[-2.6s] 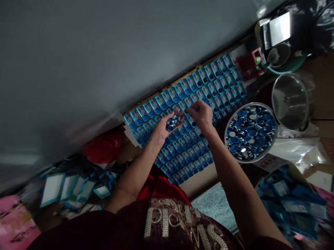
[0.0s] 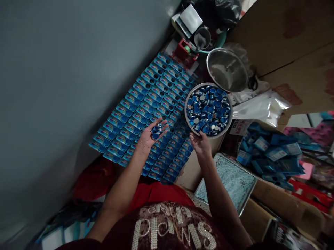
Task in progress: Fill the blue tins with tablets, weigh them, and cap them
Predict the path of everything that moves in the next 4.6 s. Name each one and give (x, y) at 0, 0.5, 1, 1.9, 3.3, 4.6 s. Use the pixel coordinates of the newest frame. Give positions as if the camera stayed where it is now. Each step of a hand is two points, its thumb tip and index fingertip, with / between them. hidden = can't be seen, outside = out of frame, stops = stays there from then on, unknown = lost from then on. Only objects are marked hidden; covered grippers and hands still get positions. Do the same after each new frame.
handful of blue and silver caps: (157, 131) (164, 131) (161, 134) (157, 128) (155, 131) (148, 127)
left hand: (157, 122)/(162, 119) (165, 121)/(171, 120) (163, 124)/(165, 126) (158, 119)/(162, 116) (153, 123)/(157, 118) (144, 121)/(149, 115)
right hand: (200, 129)/(196, 132) (178, 132)/(173, 129) (167, 131)/(164, 132) (169, 116)/(169, 114) (163, 124)/(163, 125) (165, 120)/(164, 120)

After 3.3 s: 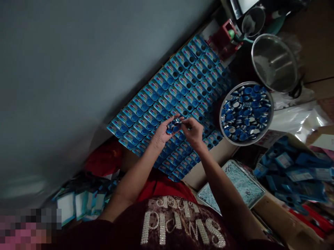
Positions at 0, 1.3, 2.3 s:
handful of blue and silver caps: (174, 126) (167, 120) (168, 117)
left hand: (174, 117)/(178, 112) (165, 113)/(171, 107) (160, 111)/(166, 103)
right hand: (185, 121)/(183, 122) (186, 115)/(185, 116) (177, 124)/(177, 124)

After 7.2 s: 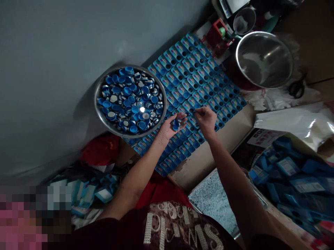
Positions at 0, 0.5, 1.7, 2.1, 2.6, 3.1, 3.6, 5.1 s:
handful of blue and silver caps: (176, 124) (174, 125) (173, 126) (172, 125) (170, 127) (166, 127) (179, 132) (185, 134)
left hand: (177, 115)/(182, 113) (174, 118)/(180, 113) (171, 116)/(177, 111) (169, 118)/(174, 112) (169, 120)/(174, 114) (165, 119)/(170, 115) (181, 125)/(185, 124) (188, 130)/(191, 127)
right hand: (195, 113)/(194, 112) (195, 109)/(195, 104) (189, 113)/(189, 111) (178, 121)/(178, 121) (179, 126)/(177, 124) (184, 117)/(185, 113) (180, 138)/(180, 138) (202, 126)/(198, 123)

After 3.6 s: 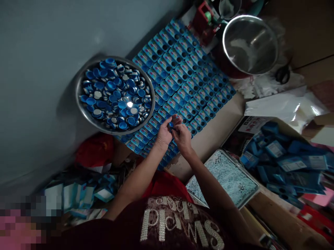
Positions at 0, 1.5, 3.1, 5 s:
left hand: (172, 118)/(176, 116) (179, 122)/(182, 119) (130, 93)/(122, 84) (173, 122)/(171, 130)
right hand: (173, 131)/(173, 131) (194, 117)/(190, 114) (191, 116)/(193, 115) (188, 123)/(186, 121)

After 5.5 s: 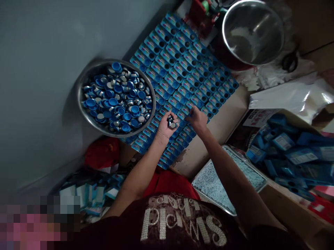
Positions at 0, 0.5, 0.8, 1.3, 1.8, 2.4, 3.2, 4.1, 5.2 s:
handful of blue and silver caps: (171, 122) (186, 133) (194, 134) (197, 133) (189, 128) (189, 125) (187, 130) (186, 138) (183, 139)
left hand: (173, 109)/(172, 116) (196, 125)/(192, 128) (205, 128)/(202, 127) (211, 127)/(206, 127) (199, 123)/(197, 120) (200, 124)/(196, 124) (191, 123)/(195, 121) (198, 130)/(194, 130) (187, 132)/(190, 130)
right hand: (188, 119)/(188, 115) (189, 135)/(187, 135) (204, 129)/(205, 126) (204, 129)/(205, 126) (214, 116)/(211, 114) (203, 123)/(203, 123) (208, 121)/(210, 117) (204, 126)/(202, 125) (200, 130)/(198, 129)

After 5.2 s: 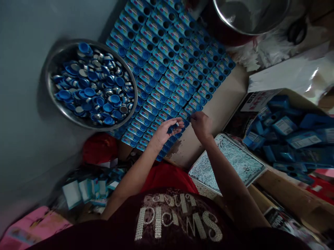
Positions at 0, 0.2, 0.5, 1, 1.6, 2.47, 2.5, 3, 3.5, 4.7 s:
handful of blue and silver caps: (173, 128) (172, 124) (174, 122) (193, 117) (196, 104) (185, 90) (185, 90) (192, 93) (196, 99) (191, 105)
left hand: (177, 121)/(180, 119) (175, 118)/(179, 115) (178, 118)/(179, 115) (200, 111)/(200, 110) (204, 99)/(207, 95) (194, 82)/(189, 81) (194, 83)/(189, 82) (204, 89)/(198, 88) (208, 95)/(199, 94) (191, 110)/(196, 98)
right hand: (192, 118)/(190, 118) (191, 118)/(191, 114) (186, 118)/(184, 115) (198, 114)/(195, 109) (208, 99)/(206, 98) (220, 84)/(218, 83) (220, 85)/(218, 84) (215, 87)/(218, 82) (208, 86)/(209, 85) (196, 103)/(192, 101)

